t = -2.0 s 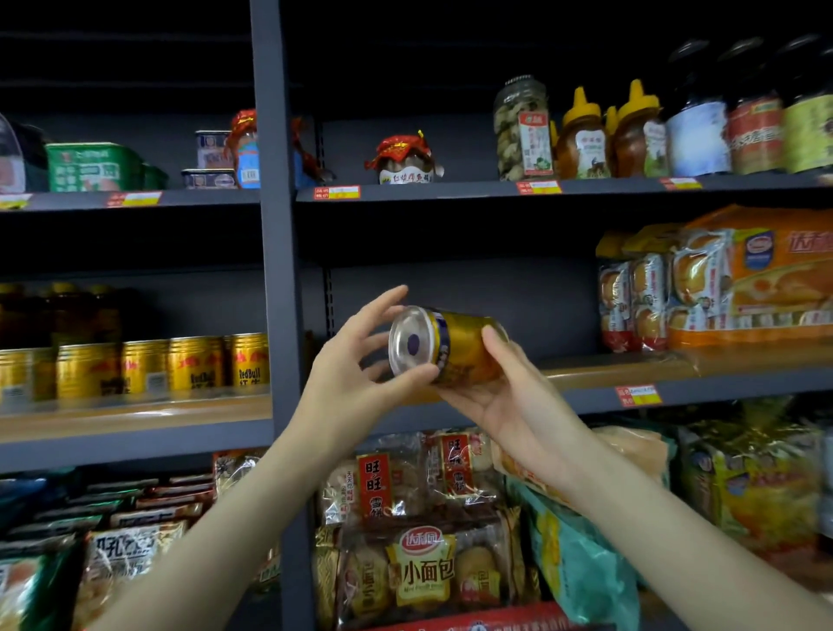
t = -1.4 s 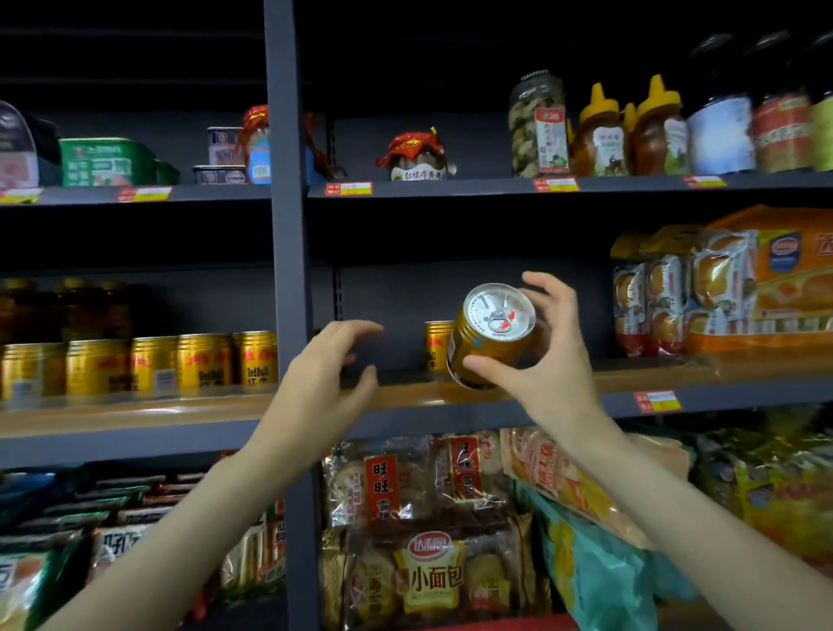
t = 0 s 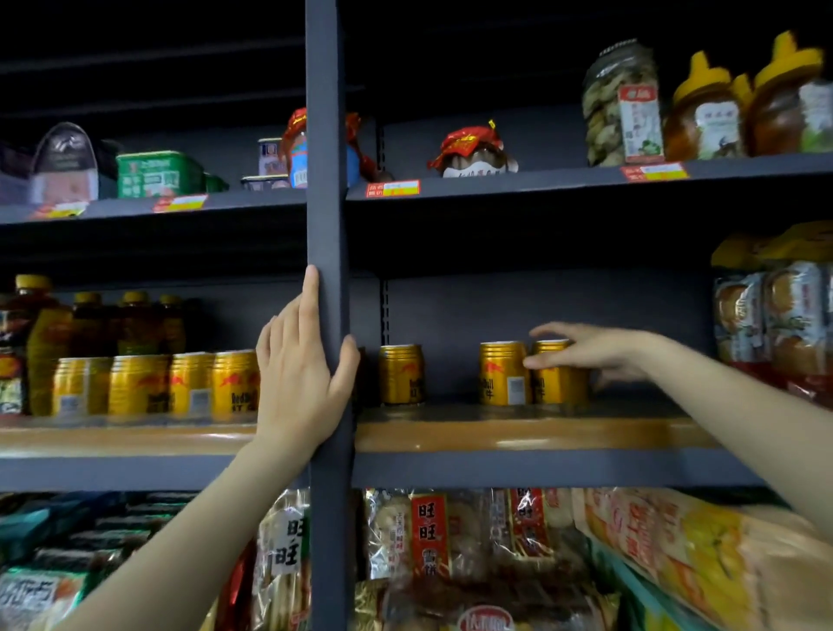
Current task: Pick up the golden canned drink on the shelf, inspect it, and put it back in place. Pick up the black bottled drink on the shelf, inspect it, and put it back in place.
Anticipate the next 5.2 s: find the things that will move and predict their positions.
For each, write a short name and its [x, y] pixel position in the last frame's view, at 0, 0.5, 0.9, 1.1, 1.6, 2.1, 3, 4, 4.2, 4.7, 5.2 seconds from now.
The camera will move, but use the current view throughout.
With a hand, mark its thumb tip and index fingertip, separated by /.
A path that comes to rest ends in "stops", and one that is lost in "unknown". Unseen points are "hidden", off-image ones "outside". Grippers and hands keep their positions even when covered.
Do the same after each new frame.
golden drink can: [504, 373] [441, 376] [411, 378] [413, 378] [382, 378] [371, 380] [286, 383] stops
golden drink can: [561, 373] [493, 372] [462, 378] [464, 378] [434, 378] [413, 382] [369, 381] [337, 380] stops
black-labelled drink bottle with yellow cap: [31, 349] [31, 349] [31, 349] [31, 349] [31, 349] [31, 349] [31, 349] [31, 349] [31, 349] [31, 349] outside
left hand: [352, 334]/[310, 266] [355, 339]/[312, 268] [353, 340]/[310, 271] [355, 340]/[313, 271] [357, 341]/[313, 269] [354, 345]/[310, 274] [311, 394]/[300, 346] [125, 428]/[160, 406] [62, 428]/[101, 404] outside outside
right hand: [521, 364]/[525, 335] [454, 369]/[461, 339] [427, 372]/[429, 338] [434, 382]/[422, 341] [387, 372]/[393, 343] [409, 389]/[403, 352] [374, 395]/[372, 348] [283, 374]/[277, 323] [168, 366]/[169, 305] outside/[23, 288] outside

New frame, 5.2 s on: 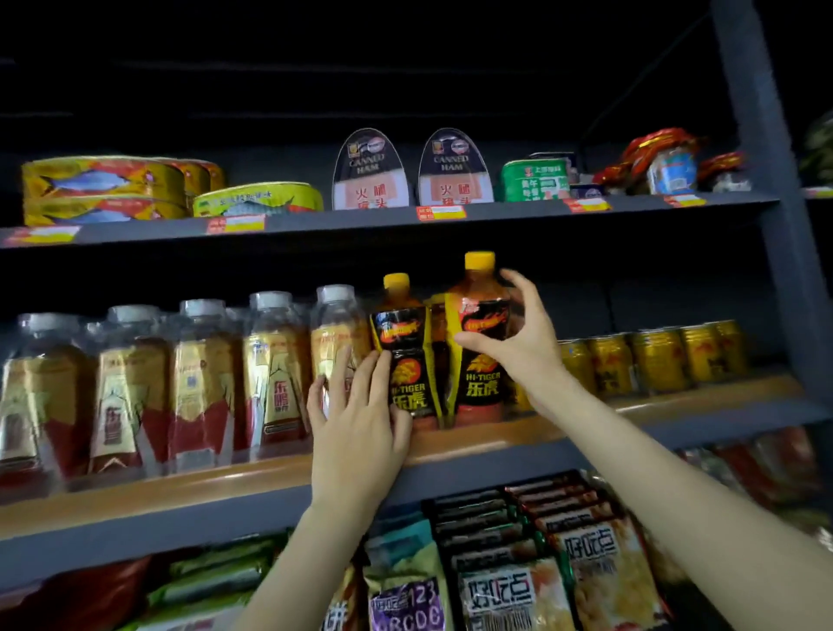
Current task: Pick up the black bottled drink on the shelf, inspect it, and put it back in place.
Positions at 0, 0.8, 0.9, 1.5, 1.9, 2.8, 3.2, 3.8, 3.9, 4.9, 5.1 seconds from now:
black-labelled drink bottle with yellow cap: [480, 341] [554, 355] [542, 367] [515, 361] [553, 356] [590, 349] [788, 345] outside [826, 282] [788, 315] [788, 315]
left hand: [394, 402]/[381, 360] [542, 451]/[482, 335] [529, 465]/[477, 349] [488, 435]/[471, 337] [508, 434]/[475, 339] [490, 408]/[498, 377] [640, 366]/[649, 334] [762, 334]/[715, 329] [757, 346]/[706, 352] [624, 346]/[604, 318] [435, 369]/[420, 321]
right hand: [454, 332]/[495, 271] [581, 299]/[578, 316] [568, 308]/[566, 322] [550, 306]/[532, 325] [596, 311]/[575, 319] [568, 412]/[582, 289] outside/[819, 302] outside [830, 271]/outside [687, 284]/[696, 231] [511, 319]/[511, 269]

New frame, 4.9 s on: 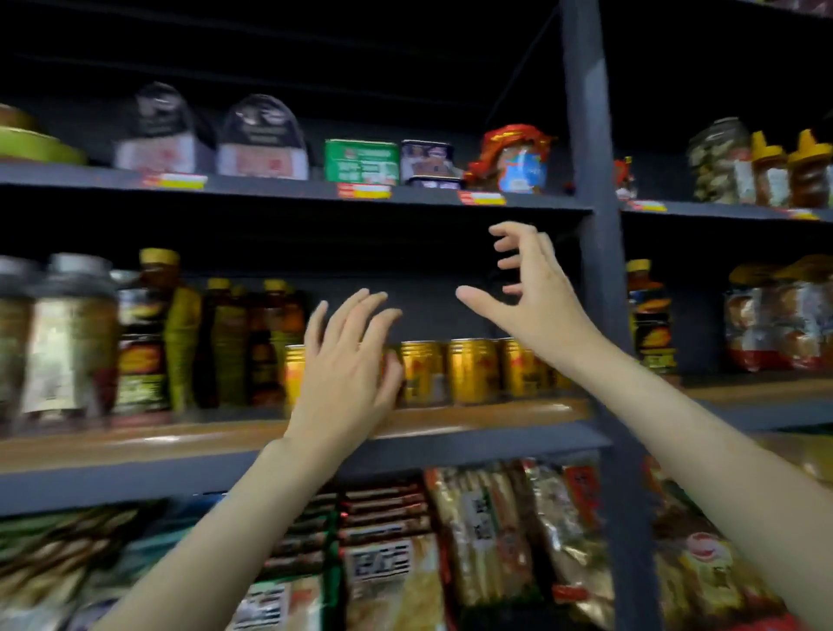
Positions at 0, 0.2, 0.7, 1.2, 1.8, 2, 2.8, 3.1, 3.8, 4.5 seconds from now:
black-labelled drink bottle with yellow cap: [224, 345] [224, 345] [285, 349] [256, 319] [207, 263] [240, 271] [792, 585] outside outside outside
left hand: [389, 351]/[391, 318] [167, 358]/[176, 303] [127, 374]/[128, 309] [128, 373]/[132, 311] [128, 374]/[130, 317] [118, 382]/[130, 334] outside/[828, 503] outside outside outside
right hand: [457, 287]/[484, 230] [271, 310]/[290, 255] [260, 327]/[287, 271] [238, 308]/[257, 239] [221, 283]/[262, 192] [263, 270]/[345, 190] [798, 497]/[740, 534] outside outside outside

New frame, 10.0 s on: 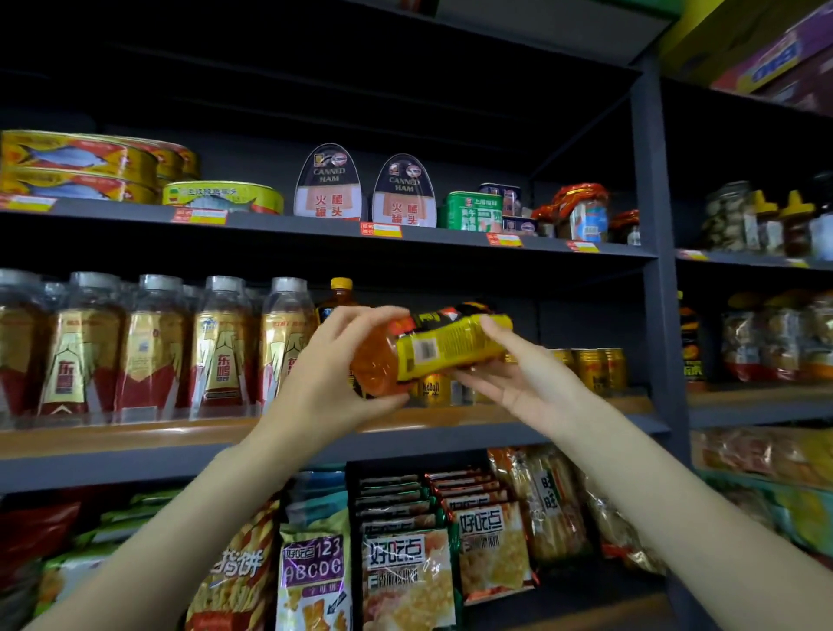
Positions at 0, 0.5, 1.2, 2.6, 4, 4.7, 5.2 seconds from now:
black-labelled drink bottle with yellow cap: [432, 347] [461, 342] [459, 345] [468, 317] [492, 337] [403, 338] [388, 348]
left hand: [417, 397]/[407, 307] [409, 379]/[382, 318] [415, 393]/[402, 356] [437, 363]/[416, 313] [436, 395]/[421, 321] [349, 381]/[345, 346] [347, 379]/[342, 349]
right hand: [476, 327]/[475, 328] [488, 317]/[495, 323] [478, 328]/[494, 292] [488, 301]/[484, 293] [518, 311]/[519, 321] [384, 326]/[412, 281] [376, 356]/[399, 288]

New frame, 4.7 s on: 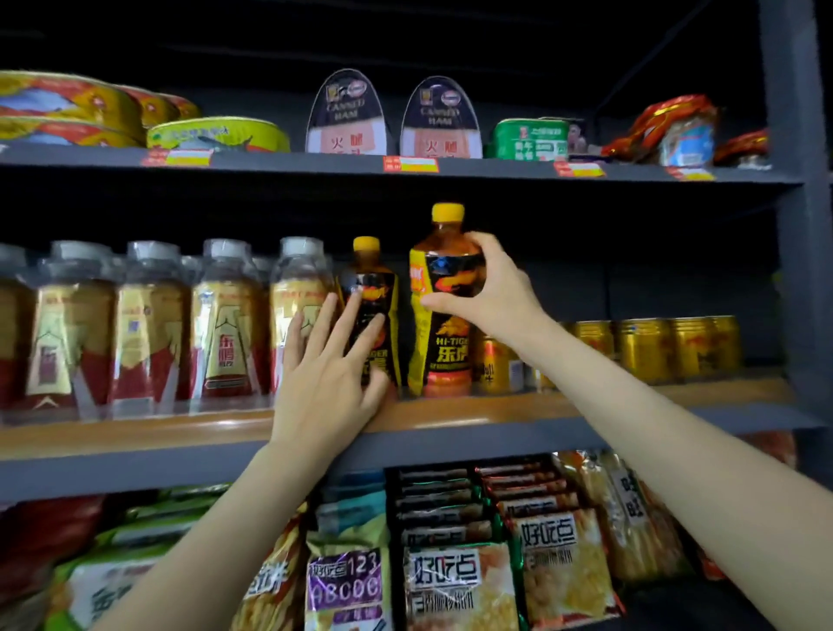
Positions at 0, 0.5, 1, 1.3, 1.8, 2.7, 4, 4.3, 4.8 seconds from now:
black-labelled drink bottle with yellow cap: outside outside outside outside outside outside [522, 246] [420, 311] [431, 326]
black-labelled drink bottle with yellow cap: [446, 304] [434, 321] [422, 321] [431, 325] [427, 316] stops
left hand: [379, 364]/[374, 321] [377, 362]/[371, 325] [370, 362]/[369, 331] [372, 361]/[371, 330] [385, 361]/[374, 334] [716, 351]/[666, 319] [318, 353]/[306, 292] [300, 363]/[297, 305] [304, 359]/[300, 300]
right hand: [421, 293]/[455, 235] [413, 332]/[439, 248] [427, 345]/[416, 266] [445, 331]/[424, 269] [604, 333]/[595, 278] [798, 321]/outside [471, 291]/[550, 204] [398, 351]/[452, 248] [405, 346]/[467, 267]

